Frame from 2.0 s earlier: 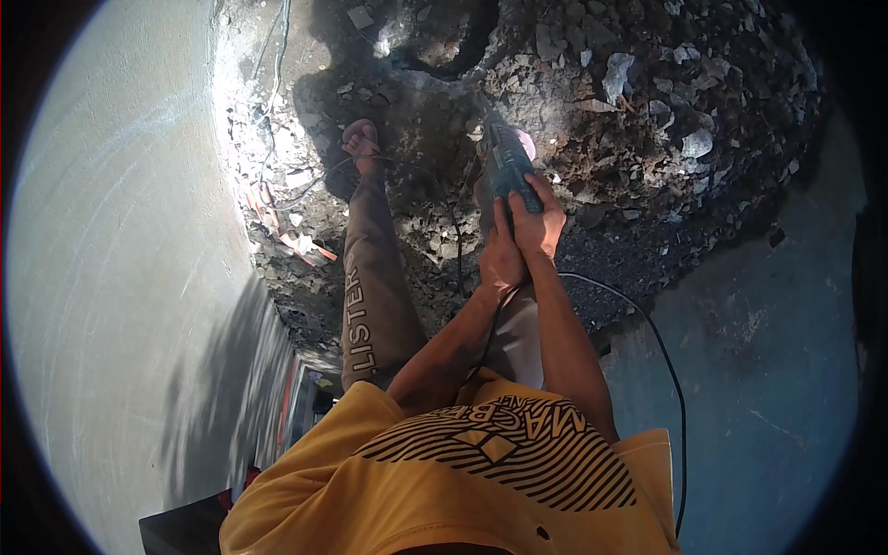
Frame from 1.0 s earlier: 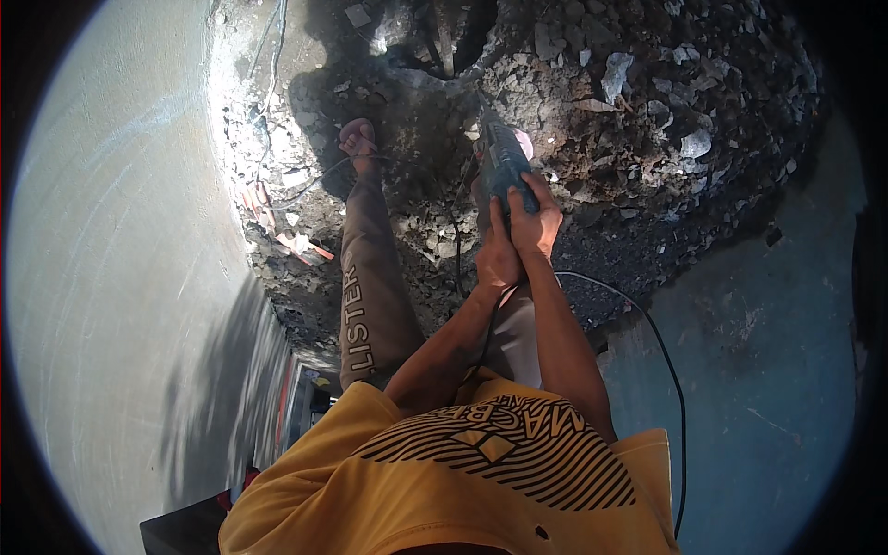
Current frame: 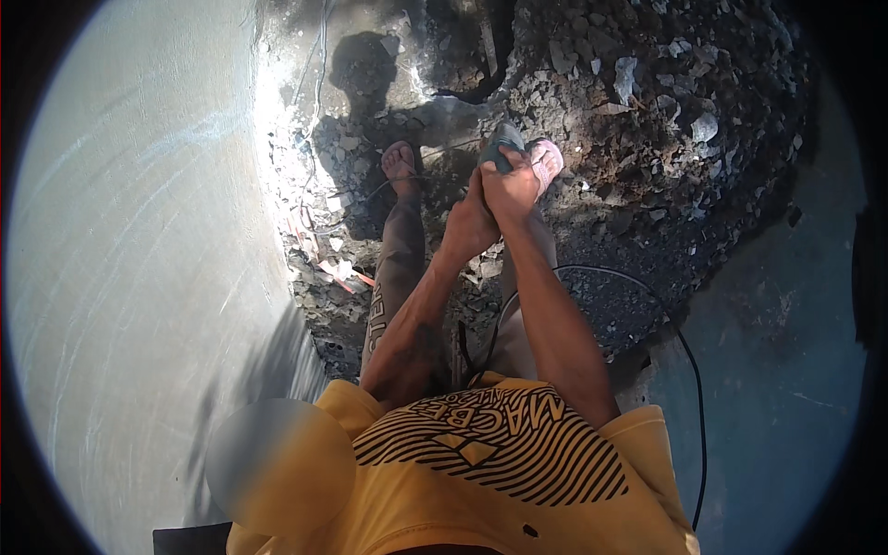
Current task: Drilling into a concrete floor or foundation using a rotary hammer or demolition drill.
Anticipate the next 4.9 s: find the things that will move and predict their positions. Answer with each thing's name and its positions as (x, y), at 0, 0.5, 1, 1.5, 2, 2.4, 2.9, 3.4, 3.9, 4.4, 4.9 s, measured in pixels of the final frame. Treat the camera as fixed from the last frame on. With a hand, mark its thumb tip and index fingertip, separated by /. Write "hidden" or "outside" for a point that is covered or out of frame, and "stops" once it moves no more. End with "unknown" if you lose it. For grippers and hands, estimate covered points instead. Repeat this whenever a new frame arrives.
blue corded rotary hammer drill: (504, 147) (499, 200) (496, 190) (498, 157) (495, 160) (488, 143) (494, 140) (501, 165) (514, 179) (514, 180) (520, 183)
left hand: (508, 214)/(476, 164) (473, 257)/(498, 212) (469, 261)/(483, 212) (505, 237)/(471, 200) (507, 248)/(466, 196) (490, 221)/(455, 161) (507, 210)/(467, 154) (516, 248)/(483, 206) (526, 258)/(502, 222) (531, 258)/(501, 224) (535, 253)/(511, 231)
right hand: (491, 163)/(506, 150) (512, 214)/(522, 201) (495, 213)/(512, 197) (471, 191)/(488, 167) (479, 192)/(498, 170) (470, 160)/(492, 145) (478, 158)/(497, 142) (495, 196)/(515, 182) (516, 215)/(531, 202) (514, 219)/(529, 203) unknown

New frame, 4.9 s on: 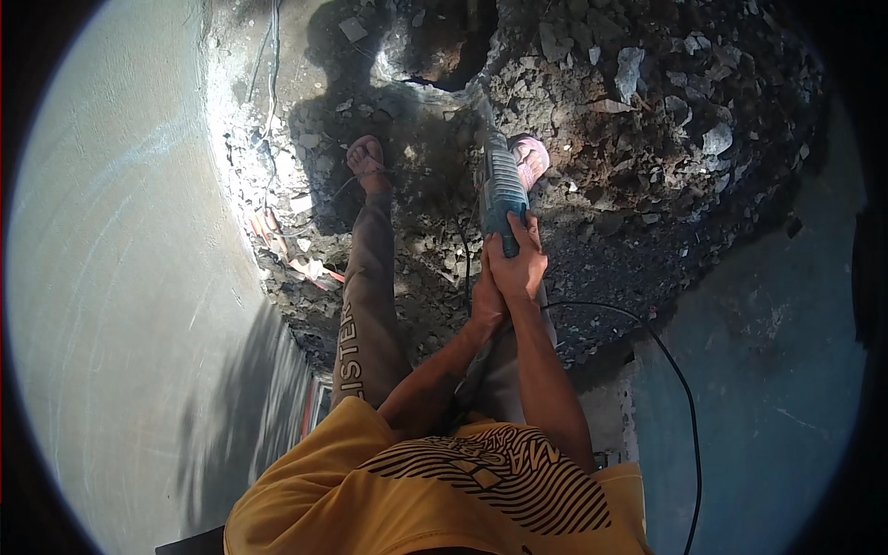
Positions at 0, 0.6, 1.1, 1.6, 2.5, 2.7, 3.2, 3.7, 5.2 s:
blue corded rotary hammer drill: (501, 187) (503, 185) (504, 181) (505, 180) (427, 118) (420, 116) (409, 103) (418, 103) (452, 116)

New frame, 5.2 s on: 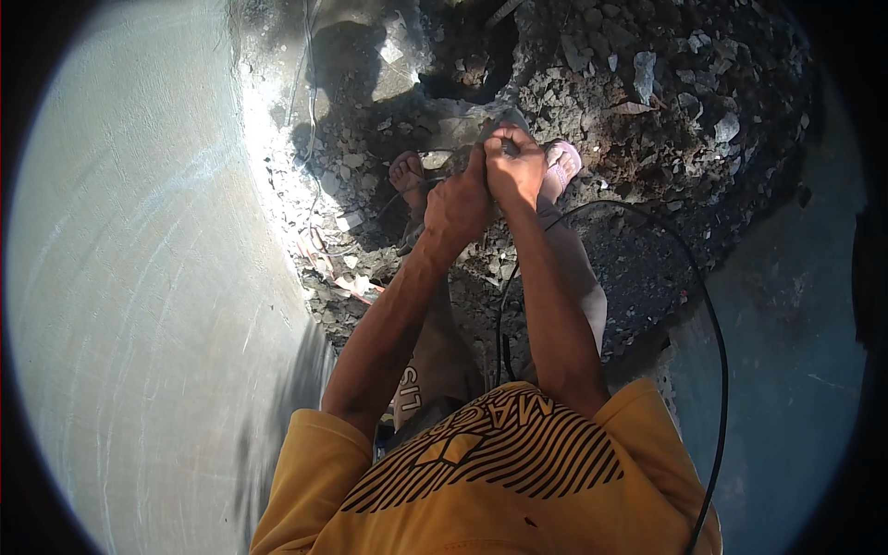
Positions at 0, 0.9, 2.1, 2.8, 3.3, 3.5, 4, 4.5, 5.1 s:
blue corded rotary hammer drill: (504, 130) (503, 138) (505, 145) (513, 148) (518, 149) (517, 150) (520, 149) stops
left hand: (491, 193)/(476, 145) (487, 204)/(477, 157) (502, 204)/(499, 162) (512, 212)/(510, 169) (520, 206)/(520, 164) (518, 206)/(519, 166) (521, 209)/(522, 166) (523, 203)/(524, 164) (528, 208)/(529, 163)
right hand: (491, 139)/(495, 136) (493, 152)/(498, 145) (513, 158)/(518, 153) (529, 164)/(529, 159) (541, 160)/(538, 156) (538, 163)/(536, 158) (542, 163)/(539, 160) stops

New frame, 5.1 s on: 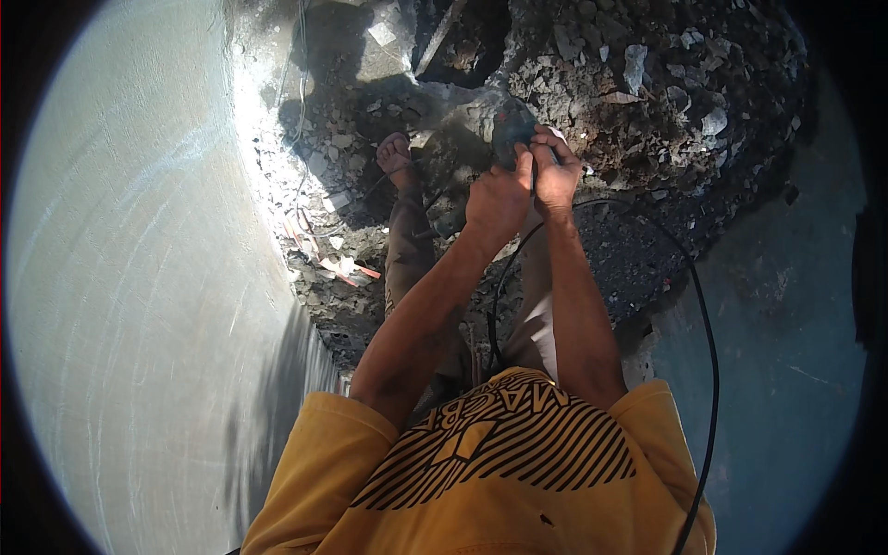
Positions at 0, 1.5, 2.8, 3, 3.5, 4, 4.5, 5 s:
blue corded rotary hammer drill: (515, 130) (518, 137) (523, 145) (521, 144) (523, 152) (523, 149) stops
left hand: (516, 189)/(518, 146) (518, 199)/(521, 154) (518, 204)/(532, 166) (523, 200)/(535, 165) (523, 206)/(536, 176) (525, 201)/(537, 172) stops
right hand: (534, 144)/(532, 139) (539, 154)/(537, 145) (547, 160)/(548, 163) (549, 160)/(545, 162) (550, 171)/(549, 173) (554, 167)/(553, 173) (557, 159)/(556, 167) (560, 158)/(558, 164)

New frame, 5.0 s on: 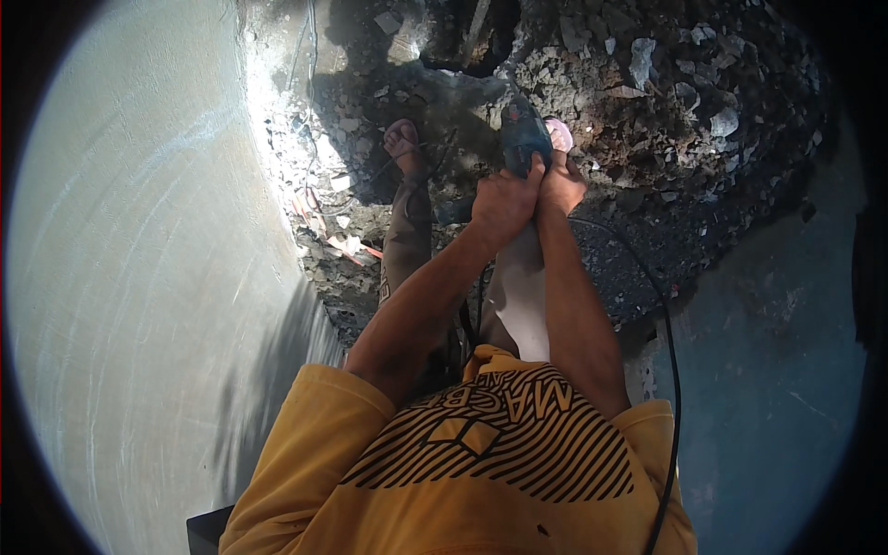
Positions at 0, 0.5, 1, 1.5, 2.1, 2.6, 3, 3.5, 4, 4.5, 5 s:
blue corded rotary hammer drill: (523, 136) (526, 136) (527, 137) (528, 137) (529, 136) (528, 138) (529, 138) (530, 135) (532, 135) (531, 135) (488, 129)
left hand: (522, 191)/(534, 159) (523, 190)/(536, 157) (526, 192)/(537, 157) (527, 191)/(538, 156) (529, 190)/(538, 159) (529, 193)/(539, 160) (530, 191)/(539, 158) (532, 191)/(541, 154) (534, 191)/(543, 154) (539, 190)/(541, 150) (475, 179)/(482, 130)
right hand: (557, 151)/(558, 156) (559, 150)/(557, 156) (561, 149)/(559, 153) (562, 147)/(559, 153) (563, 146)/(558, 155) (564, 147)/(557, 156) (564, 147)/(559, 156) (564, 143)/(559, 153) (566, 143)/(560, 152) (563, 139)/(562, 145) (485, 131)/(507, 116)

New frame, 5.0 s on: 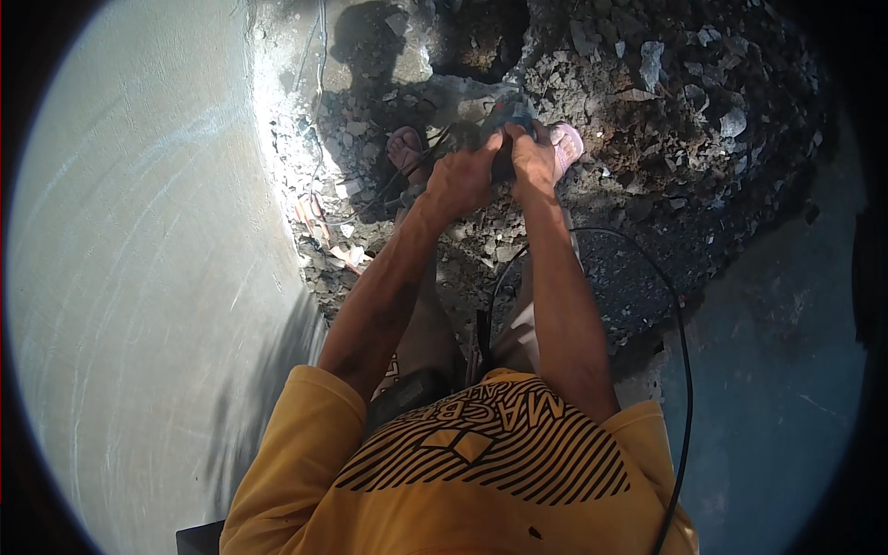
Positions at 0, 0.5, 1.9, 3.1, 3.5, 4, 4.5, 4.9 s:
blue corded rotary hammer drill: (508, 130) (523, 162) (493, 172) (485, 163) (490, 171) stops
left hand: (494, 181)/(502, 131) (504, 220)/(527, 173) (456, 228)/(489, 197) (440, 226)/(460, 197) (450, 237)/(469, 209) (454, 236)/(473, 208) stops
right hand: (505, 132)/(526, 119) (540, 170)/(548, 150) (498, 191)/(520, 165) (473, 202)/(493, 184) (484, 204)/(502, 205) (488, 201)/(504, 205) stops

